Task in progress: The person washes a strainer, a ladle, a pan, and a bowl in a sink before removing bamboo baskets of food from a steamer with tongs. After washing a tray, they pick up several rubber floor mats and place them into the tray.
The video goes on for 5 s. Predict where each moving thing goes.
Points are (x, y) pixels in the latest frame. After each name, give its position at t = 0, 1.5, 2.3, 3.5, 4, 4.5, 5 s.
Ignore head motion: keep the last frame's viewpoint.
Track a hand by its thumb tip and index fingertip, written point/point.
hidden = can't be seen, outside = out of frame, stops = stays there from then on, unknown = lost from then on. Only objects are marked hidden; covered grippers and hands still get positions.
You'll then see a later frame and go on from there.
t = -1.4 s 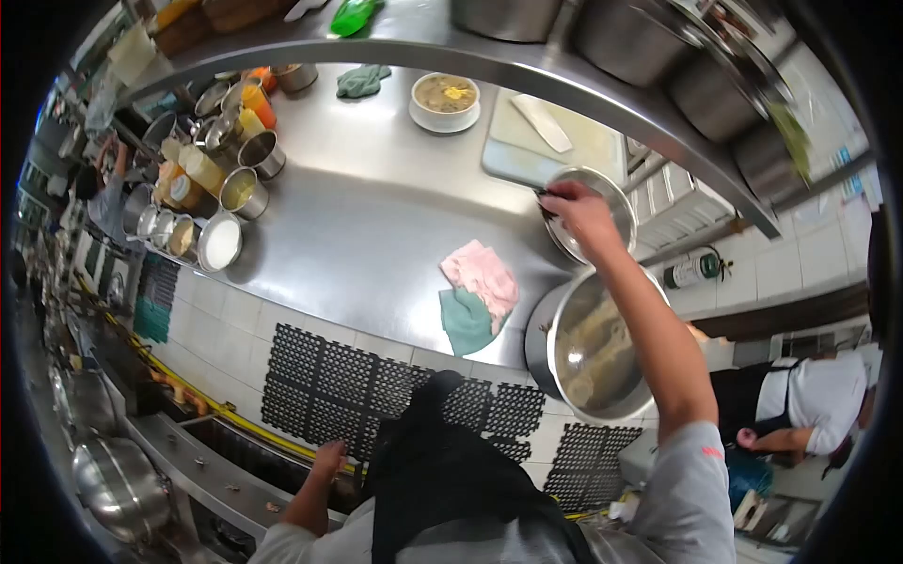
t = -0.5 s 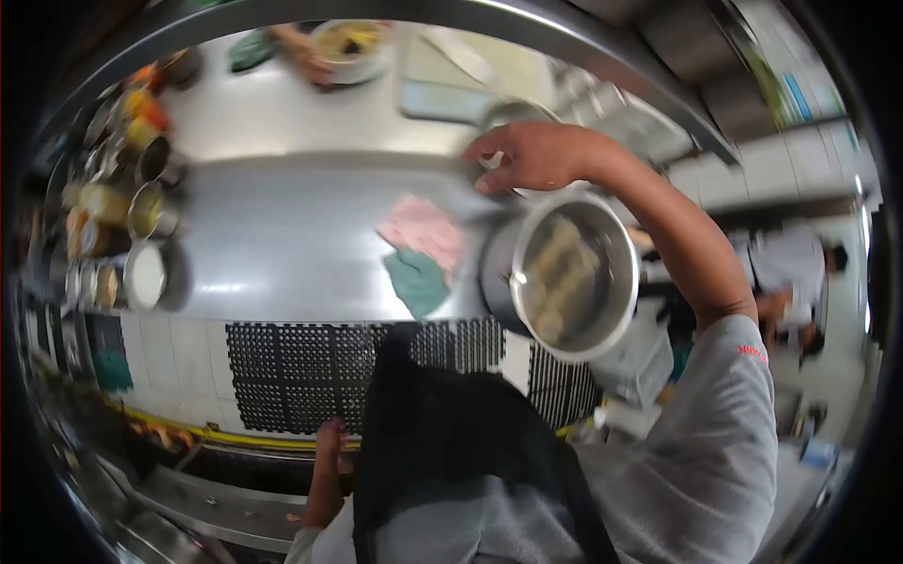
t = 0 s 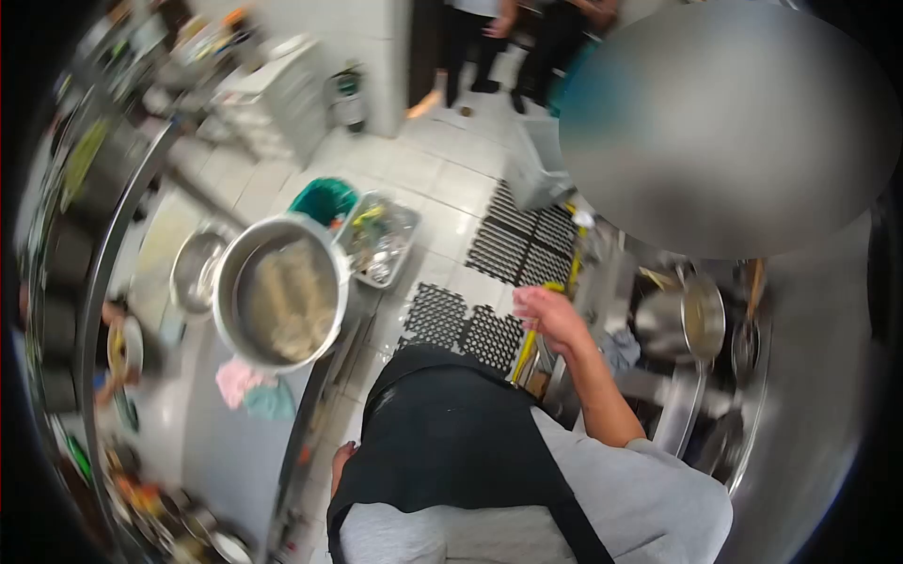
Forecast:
small steel bowl: hidden (673, 252) (673, 252) (664, 258) (693, 242) (702, 230) (704, 250)
green scouring pad: hidden hidden hidden (739, 296) (755, 279) (709, 234) (723, 238)
left hand: (352, 444)/(355, 442) (444, 212)/(448, 204) (657, 185)/(649, 191) (661, 248)/(655, 248) (691, 232)/(691, 232) (709, 225)/(701, 233) (707, 236)/(703, 242)
right hand: (523, 296)/(515, 296) (615, 208)/(614, 211) (696, 214)/(693, 222) (738, 293)/(742, 301) (754, 278)/(759, 284) (707, 234)/(711, 241) (696, 232)/(697, 238)

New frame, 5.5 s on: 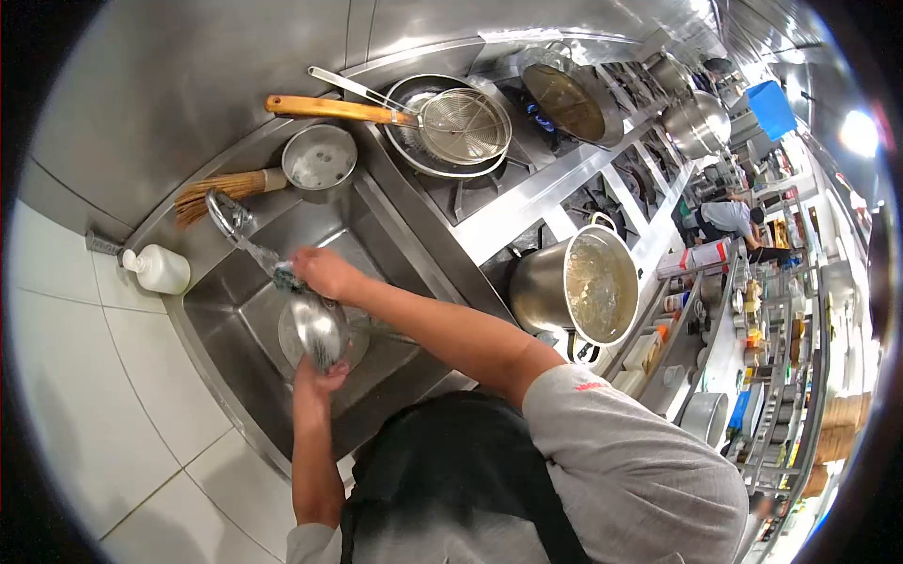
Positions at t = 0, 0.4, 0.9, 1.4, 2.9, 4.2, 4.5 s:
small steel bowl: (319, 331) (339, 321) (336, 315) (275, 331) (255, 321) stops
steel ladle with wooden handle: hidden hidden hidden (368, 329) (353, 398) (351, 343) (351, 355)
green scouring pad: (286, 276) (309, 268) (336, 259) (385, 345) (338, 312) (358, 282) (344, 308)
left hand: (324, 330)/(334, 323) (333, 311)/(310, 301) (349, 336)/(351, 337) (297, 344)/(298, 344) (359, 444)/(362, 432) (360, 388)/(358, 382) (363, 393)/(359, 389)
right hand: (299, 269)/(295, 276) (343, 287)/(321, 298) (344, 262)/(336, 267) (359, 335)/(365, 337) (346, 319)/(342, 304) (357, 267)/(348, 264) (336, 297)/(334, 298)

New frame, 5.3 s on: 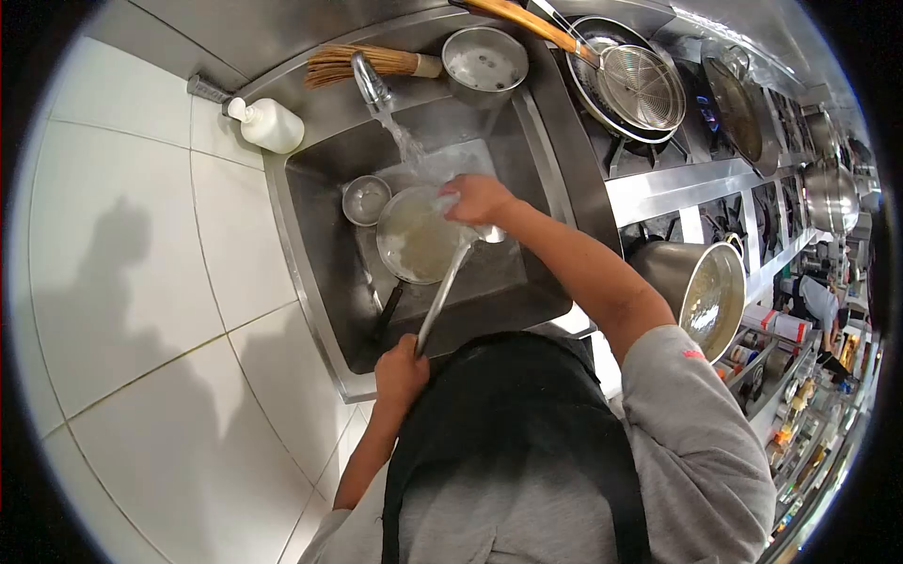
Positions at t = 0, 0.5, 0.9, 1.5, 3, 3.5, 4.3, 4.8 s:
steel ladle with wooden handle: (447, 283) (437, 254) (457, 211) (498, 230) hidden hidden (460, 220) (460, 220)
frying pan with black handle: (420, 235) (420, 235) (420, 235) (426, 233) (433, 240) (423, 213) (397, 202) (409, 203)
green scouring pad: (446, 203) (461, 209) (469, 236) (520, 254) (396, 213) (412, 199) (440, 228) (409, 251)
left hand: (421, 356)/(412, 348) (441, 313)/(428, 292) (469, 252)/(461, 244) (392, 261)/(384, 268) (435, 344)/(423, 347) (433, 329)/(422, 326) (415, 319)/(405, 317) (430, 311)/(420, 309)
right hand: (447, 216)/(440, 193) (461, 186)/(456, 194) (463, 214)/(461, 220) (521, 271)/(532, 248) (401, 218)/(402, 188) (418, 211)/(412, 188) (455, 226)/(438, 215) (411, 256)/(420, 248)

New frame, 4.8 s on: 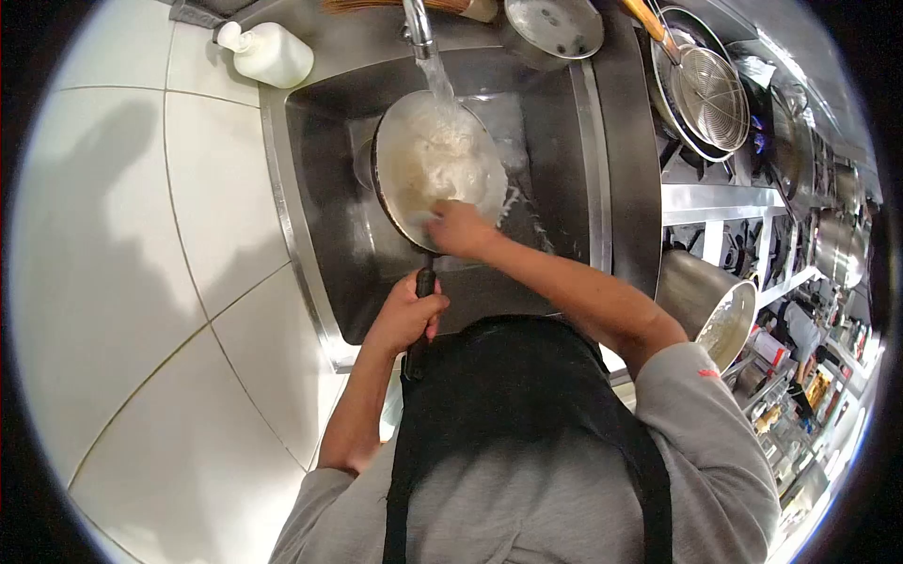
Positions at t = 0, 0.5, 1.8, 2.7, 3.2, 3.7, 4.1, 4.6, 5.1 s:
frying pan with black handle: (439, 172) (443, 188) (468, 203) (448, 191) (458, 194) (450, 151) (422, 124) (454, 135) (448, 148)
green scouring pad: (425, 219) (495, 106) (482, 112) (422, 232) (440, 216) (506, 122) (541, 26) stops
left hand: (447, 301)/(436, 296) (444, 323)/(435, 314) (459, 328)/(452, 320) (449, 320)/(439, 312) (456, 319)/(447, 312) (461, 217)/(454, 224) (448, 111)/(457, 117) (434, 76)/(447, 69) (435, 89)/(445, 85)
right hand: (426, 226)/(437, 215) (486, 148)/(479, 133) (470, 143)/(471, 136) (437, 236)/(413, 213) (453, 221)/(435, 198) (520, 131)/(505, 104) (487, 94)/(467, 58) (432, 80)/(439, 76) (408, 104)/(418, 102)

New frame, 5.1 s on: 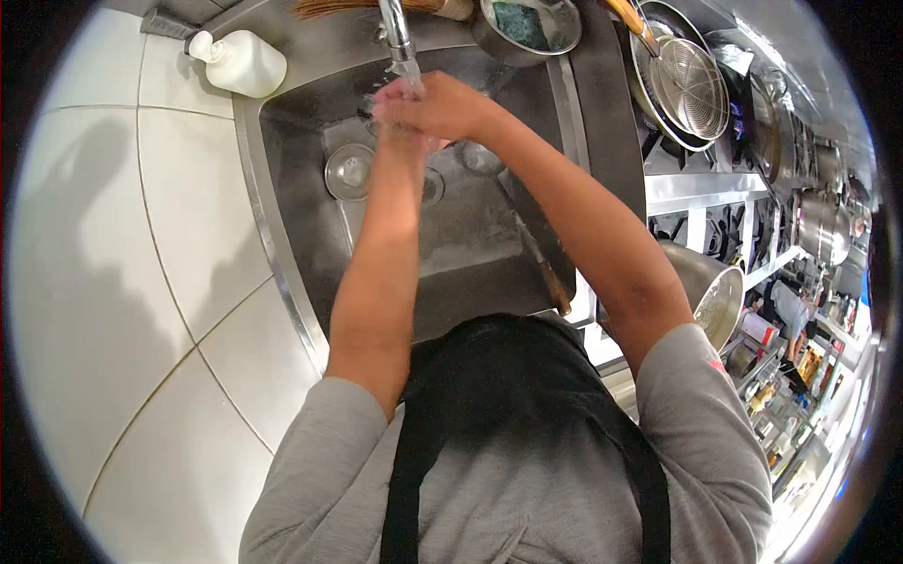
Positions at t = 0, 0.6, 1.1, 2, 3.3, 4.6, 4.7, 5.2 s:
steel ladle with wooden handle: (523, 228) (523, 228) (523, 228) (523, 228) (525, 238) (399, 137) (410, 163) (447, 209)
frying pan with black handle: (427, 151) (421, 167) (399, 161) (404, 153) (425, 194) (355, 235) (348, 238) (342, 223)
left hand: (411, 91)/(421, 87) (458, 224)/(451, 240) (427, 262)/(424, 281) (405, 288)/(389, 287) (427, 315)/(414, 316) (396, 329)/(388, 330) (392, 330)/(383, 331) (380, 319)/(371, 323)
right hand: (385, 108)/(395, 106) (406, 106)/(399, 110) (399, 62)/(372, 72) (453, 134)/(451, 119) (535, 274)/(535, 251) (425, 119)/(419, 123) (441, 156)/(429, 162) (488, 245)/(486, 213)

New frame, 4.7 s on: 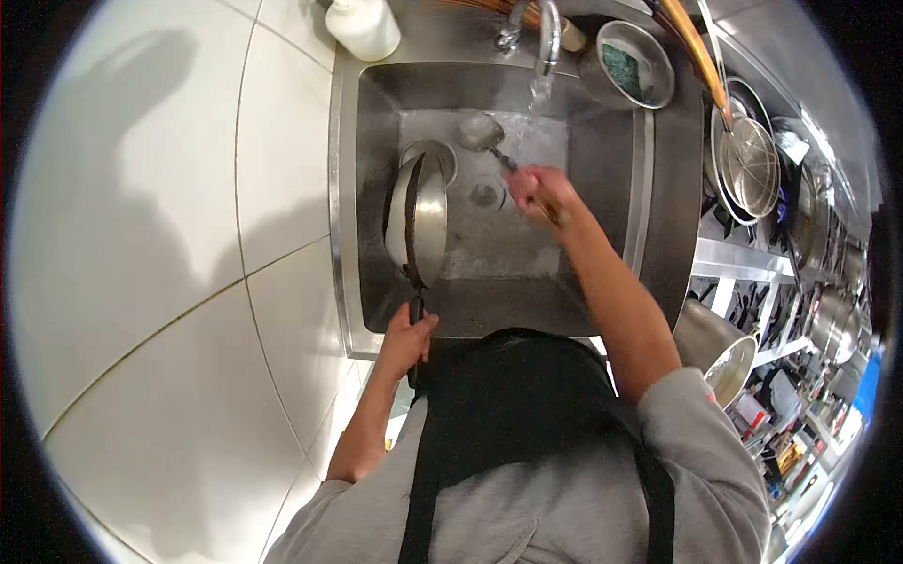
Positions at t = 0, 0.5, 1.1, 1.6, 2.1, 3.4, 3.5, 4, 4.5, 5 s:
steel ladle with wooden handle: (509, 166) (532, 217) (580, 308) (576, 455) (617, 447) outside outside (605, 562) (633, 508) (637, 454)
frying pan with black handle: (416, 220) (417, 204) (431, 221) (509, 232) (478, 247) (636, 491) (646, 501) (629, 503) (672, 448) (702, 376)
left hand: (435, 318)/(426, 318) (428, 305)/(417, 306) (439, 318)/(429, 315) (492, 328)/(487, 323) (458, 341)/(452, 338) (538, 535)/(538, 528) (560, 538)/(562, 531) (604, 506)/(604, 506) (651, 451)/(651, 447) (681, 389)/(679, 388)
right hand: (522, 169)/(510, 172) (545, 263)/(549, 233) (572, 278)/(559, 278) (557, 385)/(549, 375) (582, 411)/(600, 374) (598, 555)/(606, 539) (596, 556)/(605, 541) (572, 541)/(583, 530) (602, 504)/(604, 498) (630, 469)/(624, 463)

